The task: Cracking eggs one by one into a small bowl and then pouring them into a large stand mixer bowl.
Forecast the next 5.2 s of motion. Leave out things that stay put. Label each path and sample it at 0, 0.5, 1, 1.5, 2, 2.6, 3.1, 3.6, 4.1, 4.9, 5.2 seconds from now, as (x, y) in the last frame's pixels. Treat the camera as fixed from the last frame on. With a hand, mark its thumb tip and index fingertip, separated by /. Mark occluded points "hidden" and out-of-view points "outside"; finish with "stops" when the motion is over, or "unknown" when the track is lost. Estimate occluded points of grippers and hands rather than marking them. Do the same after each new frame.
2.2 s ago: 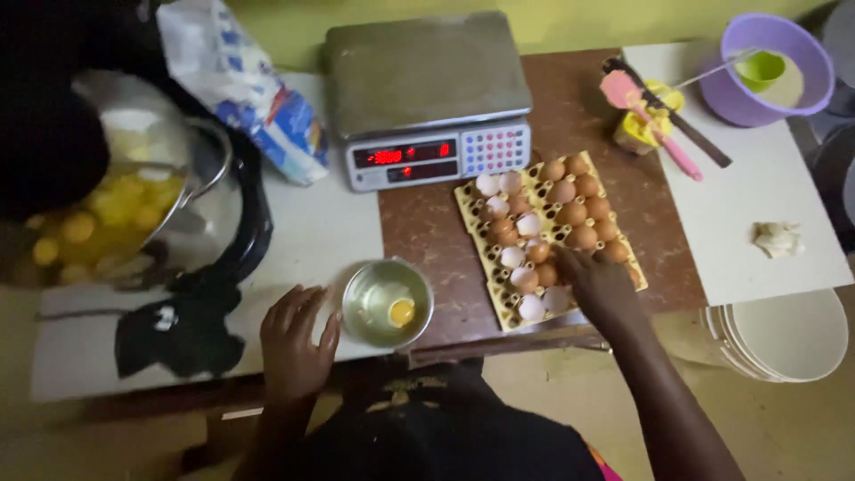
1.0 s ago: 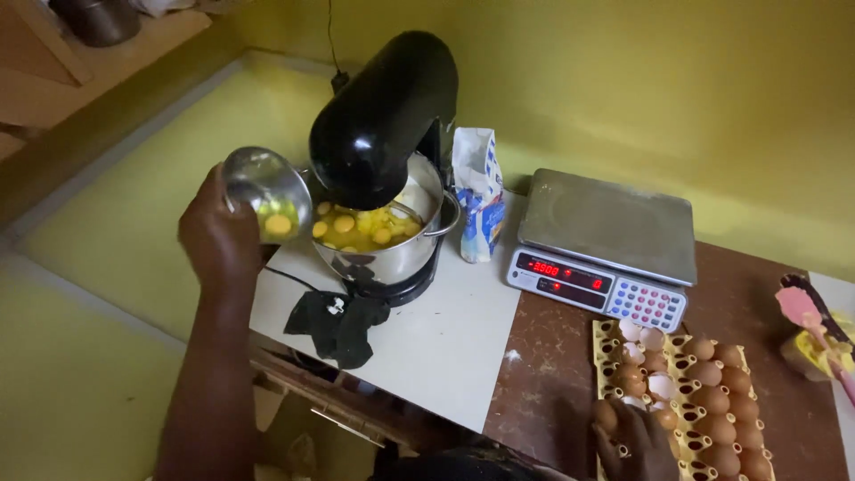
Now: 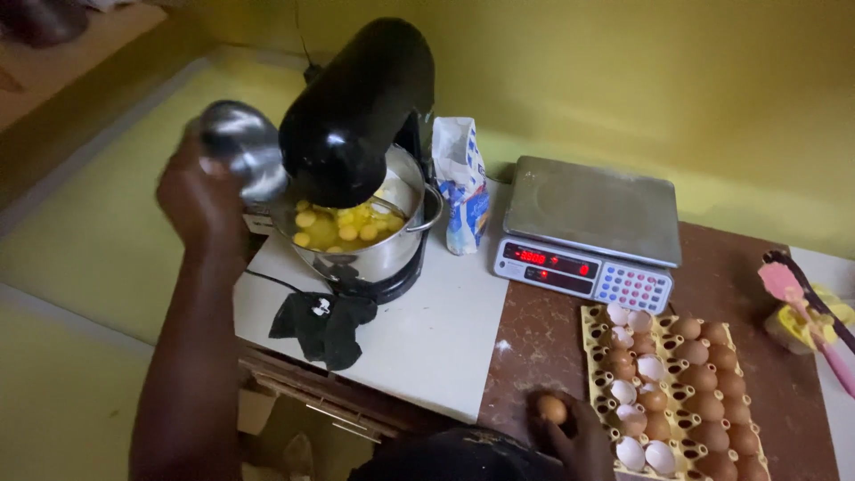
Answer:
small steel bowl: (240, 151) (315, 292) (489, 365) (489, 359) (489, 359) (489, 359) (489, 359) (489, 359) (489, 359) (373, 314) (236, 222)
brown egg: (552, 409) (569, 410) (552, 395) (548, 377) (499, 351) (499, 343) (498, 360) (615, 383) hidden hidden hidden
brown egg: (711, 436) (711, 436) (711, 436) (711, 436) (711, 436) (711, 436) (711, 436) (711, 436) (713, 431) (719, 421) (722, 420)
left hand: (214, 155)/(202, 125) (266, 317)/(281, 299) (459, 359)/(460, 334) (469, 353)/(482, 337) (495, 364)/(503, 341) (481, 359)/(498, 352) (480, 370)/(487, 345) (487, 367)/(487, 346) (449, 358)/(452, 348) (343, 326)/(335, 294) (194, 247)/(193, 200)
right hand: (547, 422)/(557, 395) (568, 415)/(571, 396) (550, 401)/(552, 383) (534, 390)/(552, 365) (495, 362)/(503, 341) (509, 366)/(502, 348) (505, 374)/(516, 354) (604, 393)/(623, 375) (706, 433)/(727, 445) (699, 404)/(694, 415) (699, 405)/(691, 399)

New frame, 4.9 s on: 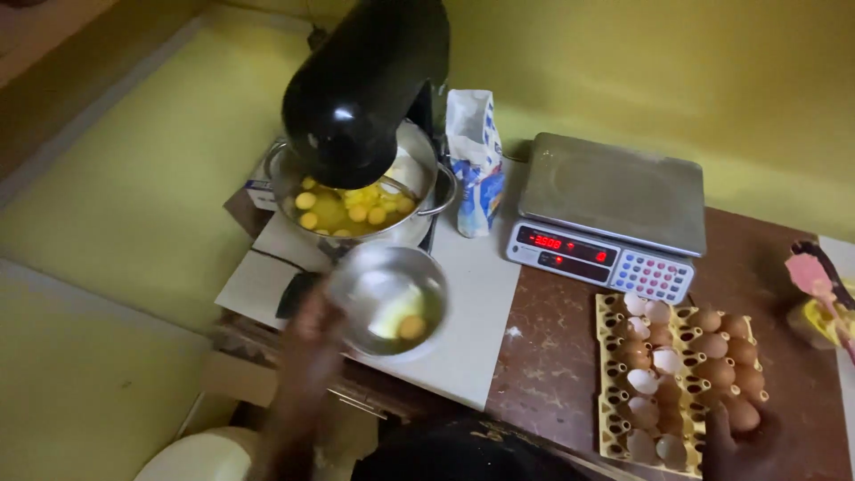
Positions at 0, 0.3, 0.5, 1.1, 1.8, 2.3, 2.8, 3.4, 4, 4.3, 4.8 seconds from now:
small steel bowl: (386, 299) (242, 203) (247, 154) (256, 94) (203, 210) (488, 348) (504, 351) stops
brown egg: (739, 414) (741, 412) (747, 415) (633, 404) (596, 400) (575, 386) (548, 366) (513, 341) (511, 343) (513, 335) (528, 317)
left hand: (354, 310)/(345, 275) (199, 227)/(195, 177) (219, 166)/(203, 115) (244, 125)/(256, 70) (166, 244)/(174, 237) (453, 344)/(453, 314) (459, 335)/(454, 310) (513, 355)/(518, 329) (500, 351)/(514, 335) (493, 351)/(510, 346) (499, 338)/(516, 330)
right hand: (720, 397)/(713, 407) (717, 395)/(708, 390) (722, 403)/(746, 384) (619, 403)/(635, 392) (593, 403)/(593, 390) (569, 398)/(584, 371) (568, 404)/(576, 372) (513, 349)/(522, 324) (517, 353)/(516, 333) (530, 367)/(517, 342) (547, 347)/(534, 323)

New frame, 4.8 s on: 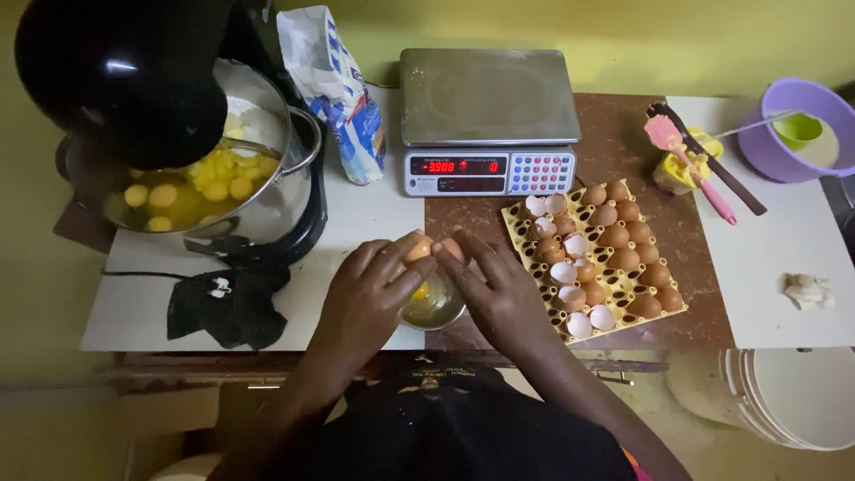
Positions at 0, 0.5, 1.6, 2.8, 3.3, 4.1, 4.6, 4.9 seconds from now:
small steel bowl: (427, 289) (427, 289) (427, 289) outside outside outside (411, 296) (424, 290)
brown egg: (433, 250) (430, 275) hidden hidden hidden hidden hidden hidden
brown egg: (644, 306) (644, 306) hidden hidden hidden (554, 288) (501, 300) (492, 293)
left hand: (412, 280)/(426, 266) (413, 287)/(403, 268) (394, 302)/(375, 276) outside outside outside (371, 302)/(364, 275) (394, 300)/(381, 273)
right hand: (458, 273)/(439, 254) (439, 288)/(447, 260) (618, 286)/(638, 267) unknown

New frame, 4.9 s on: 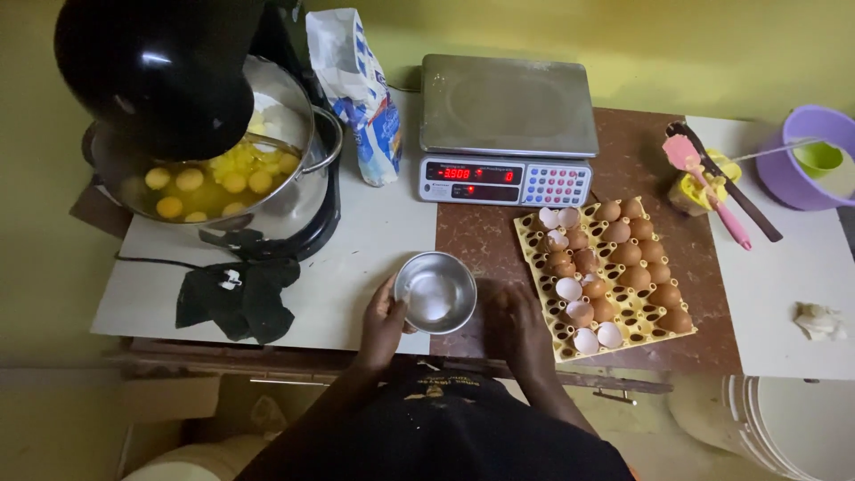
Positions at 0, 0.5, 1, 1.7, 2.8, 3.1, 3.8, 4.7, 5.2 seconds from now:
small steel bowl: (434, 293) (443, 290) (443, 290) (443, 290) (443, 290) (443, 290) (431, 297) (36, 134) (5, 105)
brown egg: (504, 299) (473, 284) (444, 278) (445, 270) (558, 288) hidden hidden hidden hidden
brown egg: (665, 295) (665, 295) (665, 295) (665, 295) (665, 295) (665, 295) (657, 291) (651, 292) (637, 297)
left hand: (404, 301)/(392, 273) (432, 291)/(438, 259) (447, 291)/(444, 265) (433, 297)/(446, 276) (446, 299)/(443, 279) (416, 295)/(413, 276) (393, 297)/(393, 270) (21, 148)/outside outside
right hand: (501, 315)/(507, 287) (472, 287)/(478, 266) (446, 287)/(450, 265) (460, 295)/(452, 272) (533, 302)/(546, 281) (587, 300)/(599, 280) (641, 296)/(668, 290) (632, 293)/(665, 283) (618, 297)/(645, 279)

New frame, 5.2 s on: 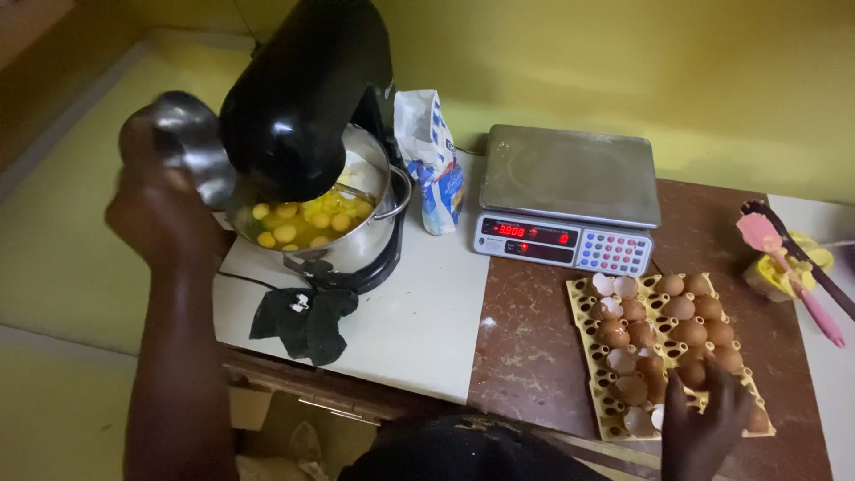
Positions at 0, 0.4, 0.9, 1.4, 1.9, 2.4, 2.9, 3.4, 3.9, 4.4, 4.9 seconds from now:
small steel bowl: (180, 150) (158, 225) (469, 343) (480, 336) (480, 336) (480, 336) (480, 336) (480, 336) (478, 338) (475, 340) (397, 322)
brown egg: (693, 374) (637, 362) (555, 361) (526, 347) (489, 329) (483, 330) (484, 313) (493, 339) (681, 369) (677, 361) (677, 361)
brown egg: (755, 420) (755, 420) (755, 420) (755, 420) (755, 420) (755, 420) (755, 420) (755, 420) (755, 420) (741, 407) (701, 389)
left hand: (161, 153)/(149, 123) (122, 267)/(126, 249) (436, 339)/(433, 311) (437, 330)/(428, 301) (487, 341)/(493, 317) (475, 341)/(487, 320) (468, 335)/(484, 324) (485, 345)/(481, 332) (457, 334)/(452, 314) (440, 337)/(441, 315) (357, 316)/(357, 289)
right hand: (673, 372)/(705, 357) (625, 368)/(642, 351) (547, 374)/(563, 348) (554, 368)/(554, 340) (489, 340)/(492, 319) (488, 342)/(484, 317) (508, 343)/(491, 322) (490, 355)/(496, 329) (667, 375)/(703, 371) (725, 407)/(753, 410) (687, 392)/(694, 393)

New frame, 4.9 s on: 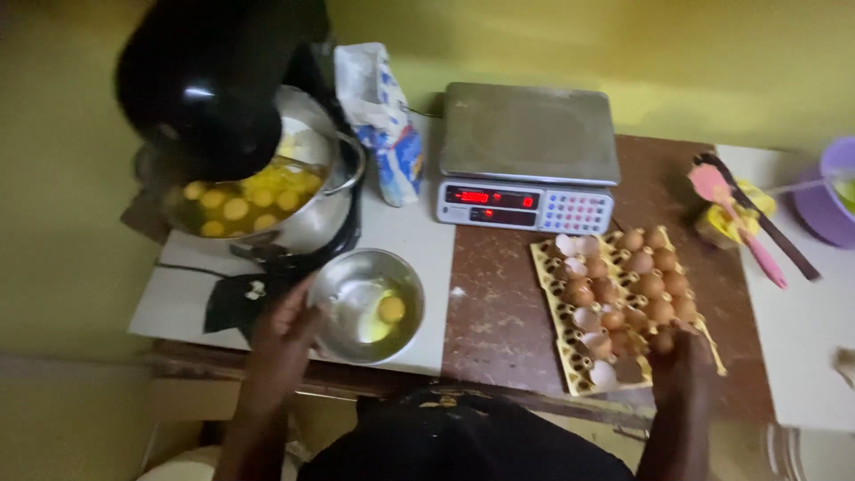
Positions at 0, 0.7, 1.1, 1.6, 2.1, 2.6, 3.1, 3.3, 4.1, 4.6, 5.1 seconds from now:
small steel bowl: (366, 306) (97, 167) (59, 84) (75, 114) (124, 241) (380, 323) (458, 316) stops
brown egg: (664, 342) (658, 330) (661, 342) (665, 347) (605, 321) (539, 327) (522, 329) (511, 325) (465, 306) (461, 308) (464, 299)
left hand: (321, 304)/(319, 274) (70, 168)/(42, 118) (84, 114)/(70, 50) (49, 134)/(12, 67) (81, 276)/(78, 262) (338, 322)/(338, 308) (425, 318)/(413, 290) (418, 307)/(411, 280) (472, 318)/(471, 295) (465, 320)/(465, 297) (448, 318)/(464, 309)
right hand: (651, 346)/(657, 346) (669, 308)/(653, 301) (657, 344)/(651, 339) (661, 339)/(664, 303) (608, 329)/(601, 312) (535, 338)/(543, 320) (528, 359)/(523, 322) (525, 341)/(538, 313) (470, 315)/(473, 293) (468, 316)/(469, 296) (477, 323)/(468, 307)

